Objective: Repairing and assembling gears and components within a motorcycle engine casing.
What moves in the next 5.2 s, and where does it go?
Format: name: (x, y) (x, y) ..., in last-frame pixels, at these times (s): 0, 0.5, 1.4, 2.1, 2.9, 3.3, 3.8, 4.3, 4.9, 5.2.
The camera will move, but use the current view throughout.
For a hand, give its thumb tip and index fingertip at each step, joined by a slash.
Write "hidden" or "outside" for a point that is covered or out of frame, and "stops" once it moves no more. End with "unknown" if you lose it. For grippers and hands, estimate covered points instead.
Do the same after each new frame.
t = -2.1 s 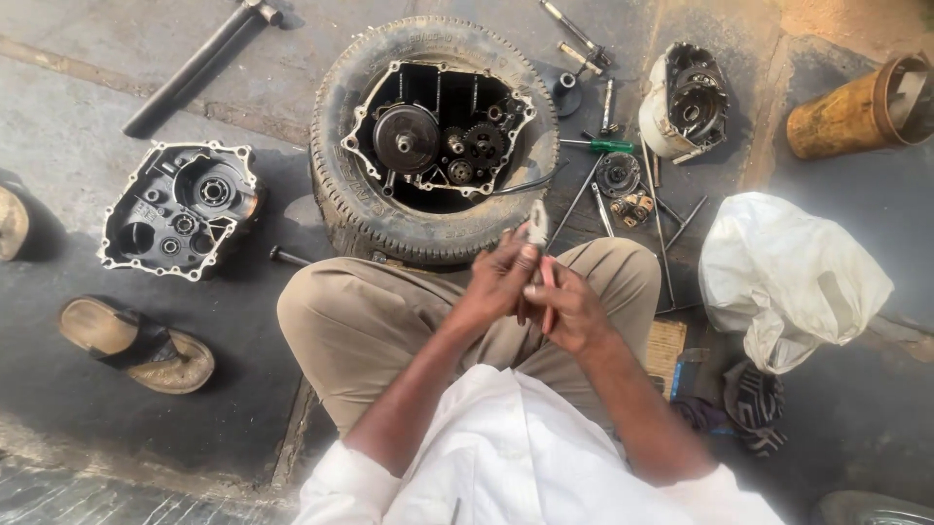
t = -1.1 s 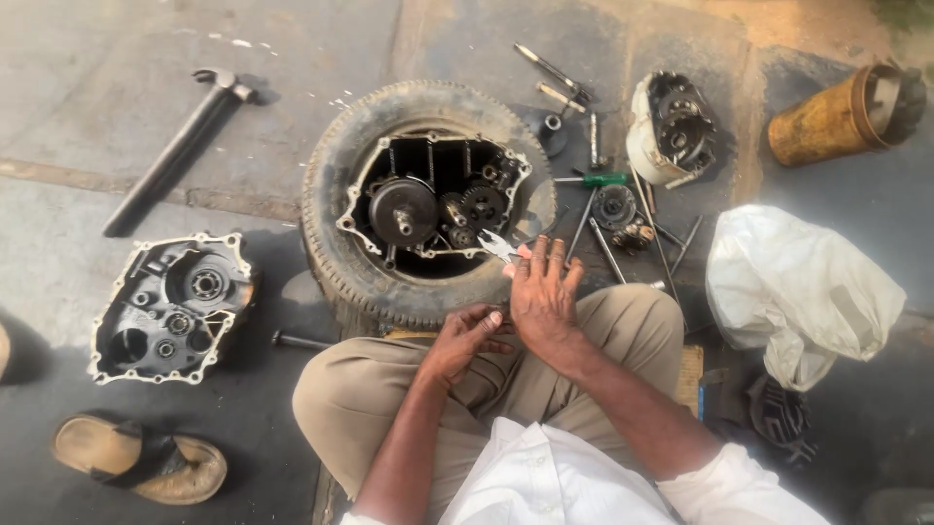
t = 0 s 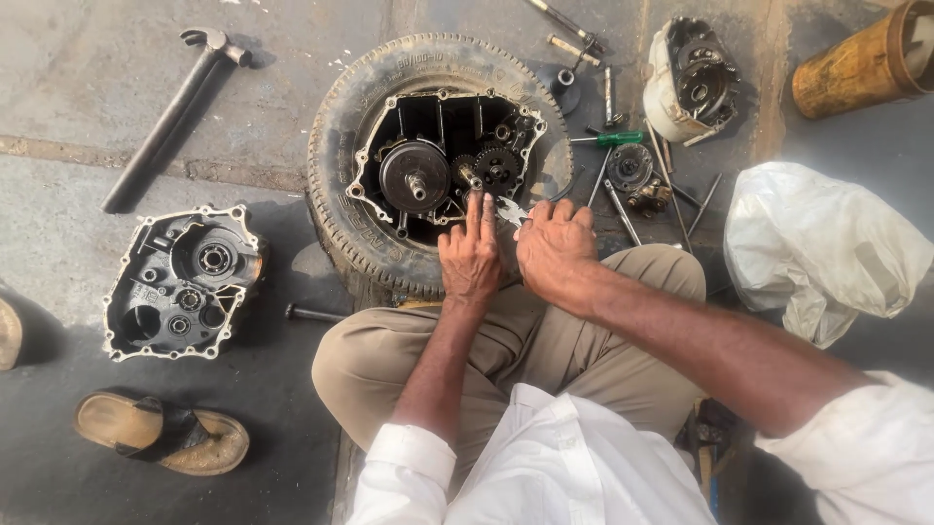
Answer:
red-handled pliers: (525, 220) (523, 216) (520, 215) (530, 212) (535, 216) (548, 207) (533, 208) (527, 216) (532, 206) (536, 200)
left hand: (481, 234)/(482, 193) (485, 239)/(484, 194) (479, 235)/(482, 192) (483, 233)/(482, 197) (498, 238)/(496, 215) stops
right hand: (536, 253)/(541, 224) (529, 262)/(531, 246) (529, 251)/(541, 233) (560, 245)/(562, 218) (575, 229)/(565, 204) (570, 248)/(558, 226) (539, 231)/(552, 208) (534, 234)/(548, 218) (543, 223)/(548, 201) (550, 216)/(560, 200)

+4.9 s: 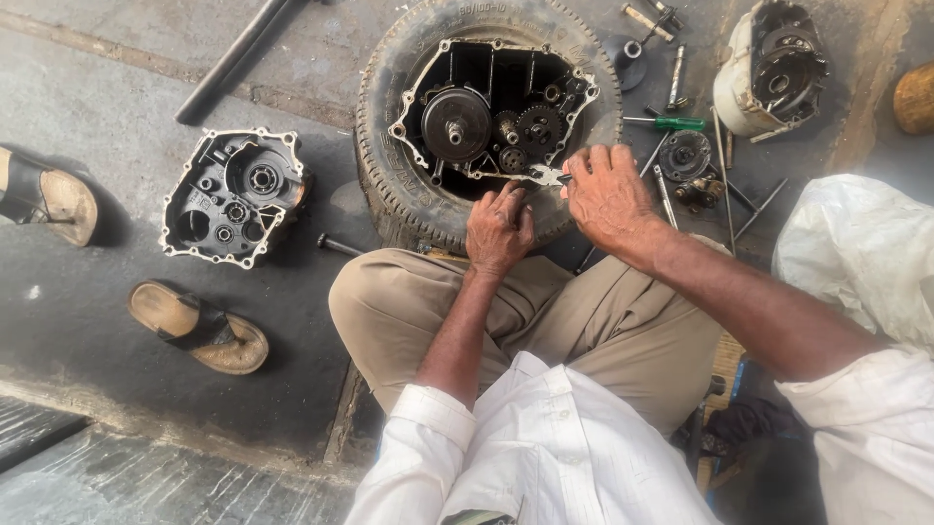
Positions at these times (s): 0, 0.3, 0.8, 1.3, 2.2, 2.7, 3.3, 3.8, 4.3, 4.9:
right hand: (570, 197)/(580, 176) (579, 192)/(594, 177) (575, 199)/(588, 178) (586, 185)/(595, 162) (580, 175)/(588, 148) (575, 183)/(586, 161) (588, 197)/(590, 164) (578, 193)/(576, 156) (591, 207)/(586, 166) (593, 211)/(591, 178)

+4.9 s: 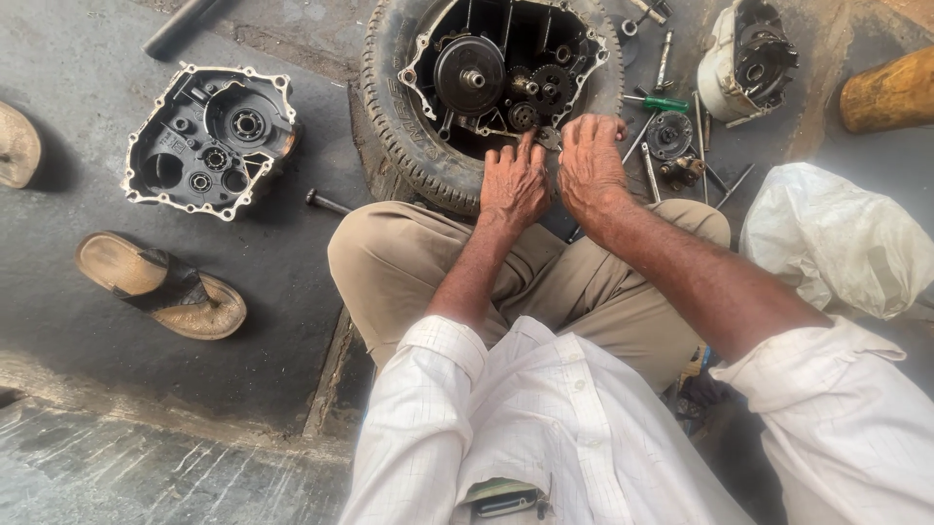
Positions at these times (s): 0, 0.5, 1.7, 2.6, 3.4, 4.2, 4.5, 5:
red-handled pliers: (559, 141) (558, 147) (563, 154) (576, 150) (562, 154) (577, 146) (575, 135) (554, 122)
right hand: (594, 183)/(593, 151) (586, 191)/(593, 163) (559, 168)/(584, 176) (576, 188)/(585, 170) (565, 196)/(575, 191) (584, 189)/(607, 167) (584, 173)/(599, 151) (590, 142)/(609, 118)

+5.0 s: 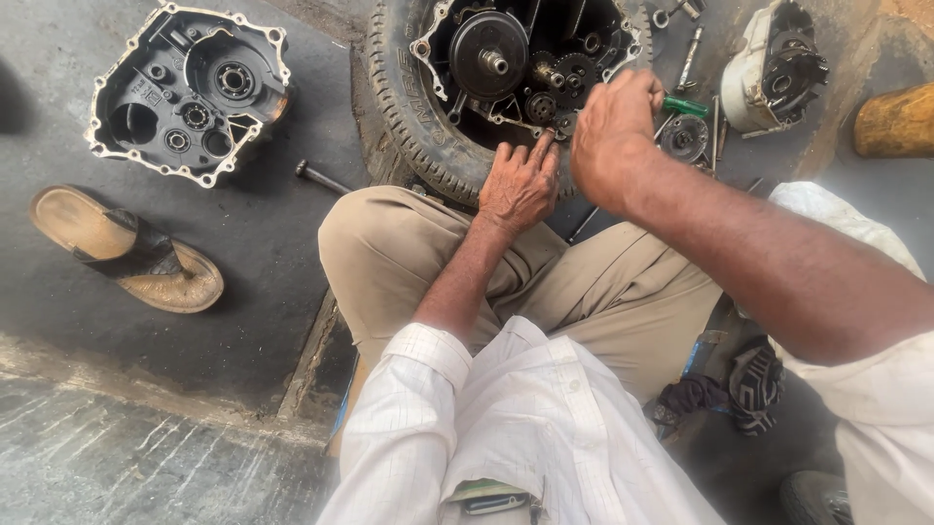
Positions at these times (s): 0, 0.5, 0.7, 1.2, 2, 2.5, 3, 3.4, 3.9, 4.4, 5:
red-handled pliers: (575, 128) (588, 138) (588, 144) (587, 139) (591, 140) (592, 124) (584, 128) (590, 134) (582, 136) stops
left hand: (548, 173)/(550, 143) (562, 141)/(572, 115) (604, 73)/(619, 30) (571, 82)/(565, 66) (597, 66)/(603, 51) (561, 160)/(534, 134) (556, 159)/(520, 139) (564, 159)/(530, 139) (559, 175)/(537, 131) (563, 169)/(528, 133) (560, 170)/(529, 130)
right hand: (611, 154)/(633, 132) (597, 158)/(617, 131) (602, 168)/(615, 154) (599, 177)/(618, 165) (596, 173)/(607, 159) (605, 148)/(625, 122) (623, 154)/(630, 132) (633, 159)/(637, 135) (624, 163)/(619, 120) (614, 164)/(623, 134) (604, 157)/(629, 134)

